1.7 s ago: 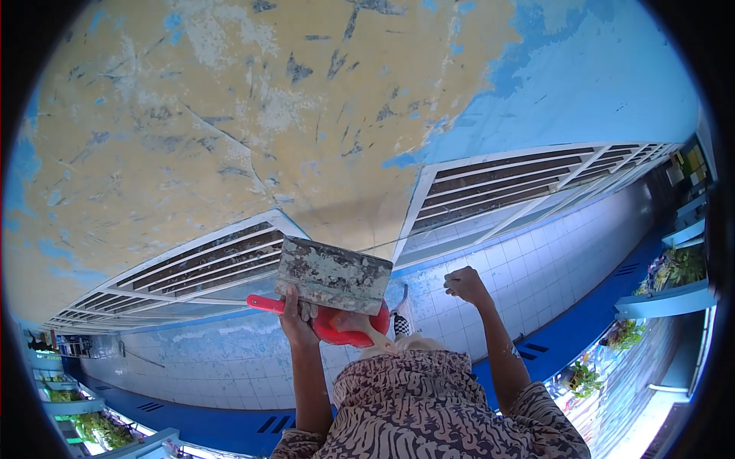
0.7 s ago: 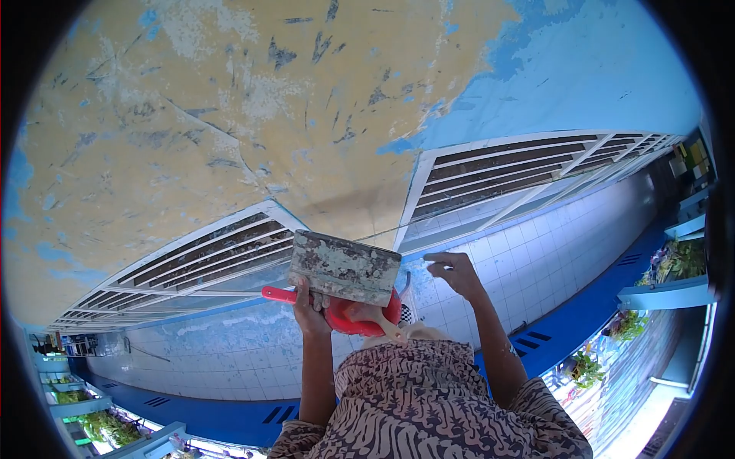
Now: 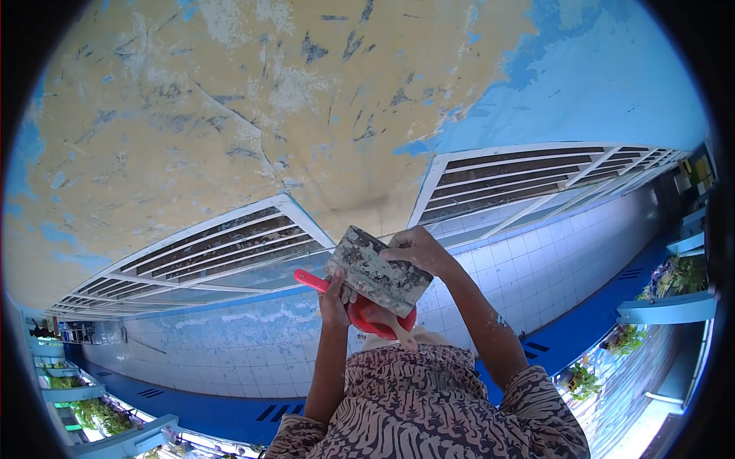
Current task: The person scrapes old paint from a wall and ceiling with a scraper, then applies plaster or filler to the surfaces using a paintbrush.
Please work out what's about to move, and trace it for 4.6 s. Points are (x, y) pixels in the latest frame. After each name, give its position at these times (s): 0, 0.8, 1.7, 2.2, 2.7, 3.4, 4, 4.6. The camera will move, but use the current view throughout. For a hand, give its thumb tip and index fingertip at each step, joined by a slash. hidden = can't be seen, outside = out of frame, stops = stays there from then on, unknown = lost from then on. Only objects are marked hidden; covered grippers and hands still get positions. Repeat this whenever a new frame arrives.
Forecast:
wide metal scraper: (380, 271) (344, 254) (363, 246) (357, 243) (354, 243) (357, 244) (367, 254) (365, 257)
red plastic dipper: (380, 316) (372, 296) (388, 291) (388, 279) (379, 283) (389, 284) (397, 291) (402, 291)
wooden-handled paintbrush: (388, 319) (385, 300) (405, 305) (420, 291) (435, 281) (595, 118) hidden hidden
left hand: (338, 271)/(341, 280) (306, 269)/(322, 272) (324, 265)/(340, 266) (322, 267)/(328, 257) (323, 268)/(329, 273) (324, 272)/(324, 260) (332, 278)/(341, 277) (329, 273)/(337, 279)
right hand: (384, 257)/(390, 259) (428, 318)/(420, 285) (411, 316)/(415, 301) (425, 300)/(430, 295) (445, 281)/(450, 284) (640, 134)/(613, 92) unknown

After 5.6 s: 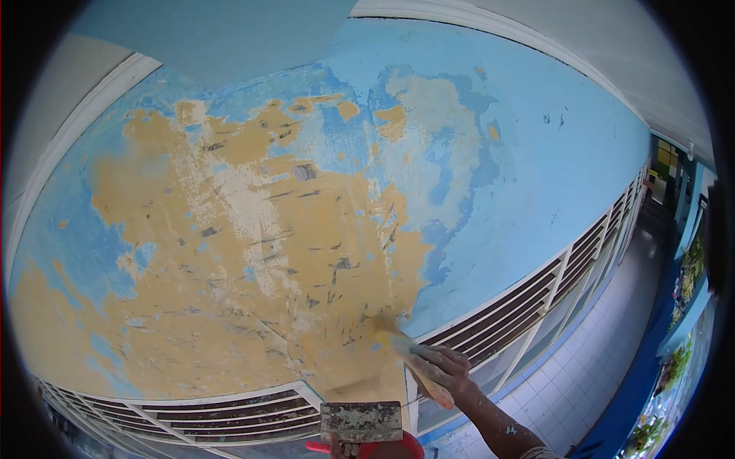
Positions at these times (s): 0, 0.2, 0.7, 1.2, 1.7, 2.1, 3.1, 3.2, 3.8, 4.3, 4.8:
wide metal scraper: (361, 421) (360, 421) (361, 426) (367, 422) (397, 404) (421, 401) (440, 403) (446, 383) (478, 276) (421, 197) (396, 187)
red plastic dipper: (390, 448) (390, 452) (391, 456) (392, 458) (415, 443) (427, 451) (436, 455) (435, 448) (370, 425) (372, 419) (380, 408)
wooden-handled paintbrush: (408, 351) (477, 215) (351, 236) (420, 380) (419, 448) (430, 454) (434, 451) (440, 441) (376, 412) (379, 408) (388, 403)
left hand: (332, 439)/(343, 433) (329, 441)/(341, 436) (325, 443)/(339, 442) (333, 432)/(347, 434) (359, 414)/(376, 415) (381, 410)/(393, 414) (396, 409)/(409, 419) (382, 407)/(406, 411) (291, 405)/(302, 390) (305, 395)/(289, 388) (314, 393)/(337, 393)
right hand: (416, 364)/(412, 358) (473, 236)/(482, 224) (349, 256)/(350, 234) (427, 390)/(435, 380) (411, 453)/(415, 444) (439, 416)/(437, 402) (429, 417)/(419, 391) (441, 395)/(429, 373) (478, 284)/(470, 252) (397, 229)/(376, 201) (379, 217)/(358, 188)

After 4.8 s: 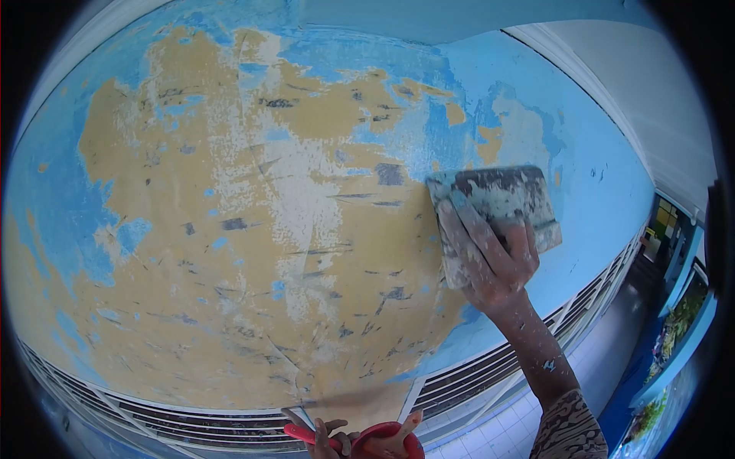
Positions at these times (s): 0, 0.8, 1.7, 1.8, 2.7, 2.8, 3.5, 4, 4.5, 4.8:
wide metal scraper: (494, 220) (478, 189) (497, 180) (500, 186) (513, 152) (501, 222) (485, 251) (467, 173) (441, 221) (435, 228)
red plastic dipper: (387, 444) (380, 452) (349, 434) (355, 433) (325, 442) (322, 443) (310, 446) (321, 448) (300, 455) outside
wooden-handled paintbrush: (396, 439) (388, 442) (362, 421) (370, 419) (341, 426) (335, 428) (321, 429) (332, 433) (309, 440) (295, 447)
left hand: (314, 423)/(339, 424) (298, 428)/(296, 416) (218, 386)/(250, 408) (225, 384)/(256, 406) (202, 399)/(227, 426) (197, 402)/(223, 429) (191, 411)/(216, 437) (203, 414)/(229, 439) (185, 429)/(210, 452) (173, 439)/outside
right hand: (460, 249)/(453, 212) (439, 223)/(428, 171) (454, 203)/(446, 147) (456, 211)/(448, 156) (476, 174)/(477, 110) (468, 224)/(465, 171) (448, 254)/(446, 208) (420, 198)/(406, 138) (395, 242)/(375, 188) (387, 246)/(372, 189)

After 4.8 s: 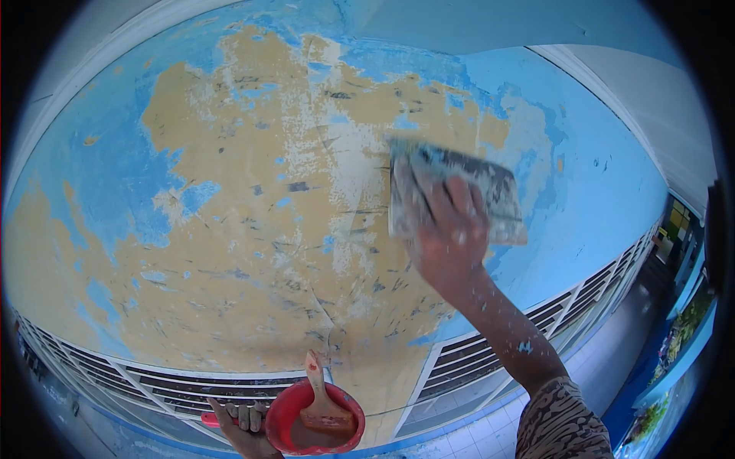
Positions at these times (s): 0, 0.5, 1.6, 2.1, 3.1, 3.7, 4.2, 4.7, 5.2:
wide metal scraper: (456, 193) (465, 130) (500, 130) (504, 106) (507, 126) (500, 128) (494, 116) (500, 136) (494, 139)
red plastic dipper: (315, 418) (328, 420) (338, 404) (338, 390) (336, 376) (334, 389) stops
wooden-handled paintbrush: (323, 403) (337, 405) (347, 389) (350, 380) stops
left hand: (205, 399)/(230, 422) (219, 398)/(244, 419) (231, 383)/(253, 386) (240, 362)/(256, 356) (246, 348)/(260, 364) (242, 352)/(253, 359) (245, 351)/(260, 369) (245, 352)/(259, 359) (244, 349)/(261, 376)
right hand: (419, 208)/(410, 162) (426, 152)/(417, 113) (467, 138)/(457, 102) (478, 128)/(464, 91) (489, 152)/(473, 114) (471, 149)/(462, 110) (462, 123)/(453, 85) (464, 142)/(456, 106) (459, 147)/(450, 102)

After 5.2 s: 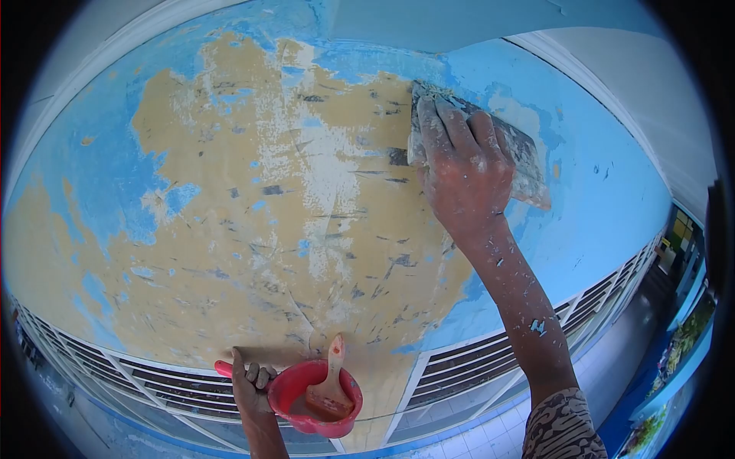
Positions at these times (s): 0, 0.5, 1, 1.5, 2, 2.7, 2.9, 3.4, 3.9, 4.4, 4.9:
wide metal scraper: (477, 141) (482, 137) (480, 140) (485, 138) (482, 140) (469, 110) (484, 138) (486, 132) (487, 131) (489, 137) (490, 131)
left hand: (227, 348)/(242, 375) (228, 348)/(243, 370) (229, 348)/(244, 371) (231, 349)/(244, 369) (232, 349)/(246, 356) (232, 349)/(245, 361) (231, 350)/(245, 363) (231, 351)/(244, 362) (231, 349)/(245, 367) (230, 347)/(243, 362) (228, 345)/(239, 355)
right hand: (440, 150)/(427, 102) (448, 148)/(434, 100) (441, 139)/(437, 112) (443, 141)/(436, 101) (453, 145)/(441, 109) (449, 123)/(432, 88) (458, 145)/(436, 102) (460, 145)/(438, 96) (449, 135)/(439, 96) (440, 131)/(443, 114) (436, 120)/(437, 104)

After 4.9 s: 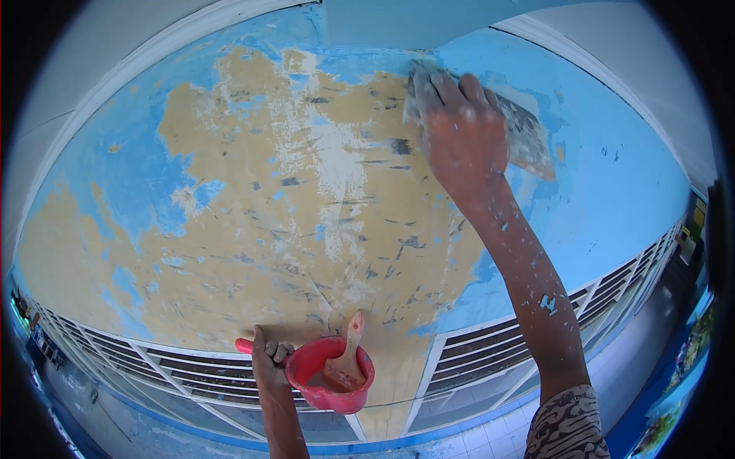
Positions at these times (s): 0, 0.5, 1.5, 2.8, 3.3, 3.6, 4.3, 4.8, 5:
wide metal scraper: (480, 117) (505, 134) (492, 89) (447, 209) (470, 393) (442, 440) (466, 318) (449, 279) (458, 253)
red plastic dipper: (330, 374) (330, 389) (317, 424) (324, 436) (333, 429) (348, 411) (332, 372) stops
wooden-handled paintbrush: (348, 360) (347, 377) (333, 419) (341, 430) (350, 420) (365, 398) (347, 357) stops
left hand: (252, 327)/(263, 336) (252, 338)/(265, 340) (232, 390)/(245, 391) (236, 408)/(254, 417) (242, 395)/(261, 409) (251, 372)/(272, 389) (231, 339)/(249, 342) (241, 333)/(259, 333) (247, 330)/(262, 332)
right hand: (429, 111)/(429, 97) (479, 114)/(467, 91) (451, 95)/(446, 76) (413, 219)/(402, 195) (477, 372)/(475, 365) (459, 425)/(449, 418) (457, 330)/(468, 293) (433, 287)/(436, 255) (423, 261)/(445, 231)

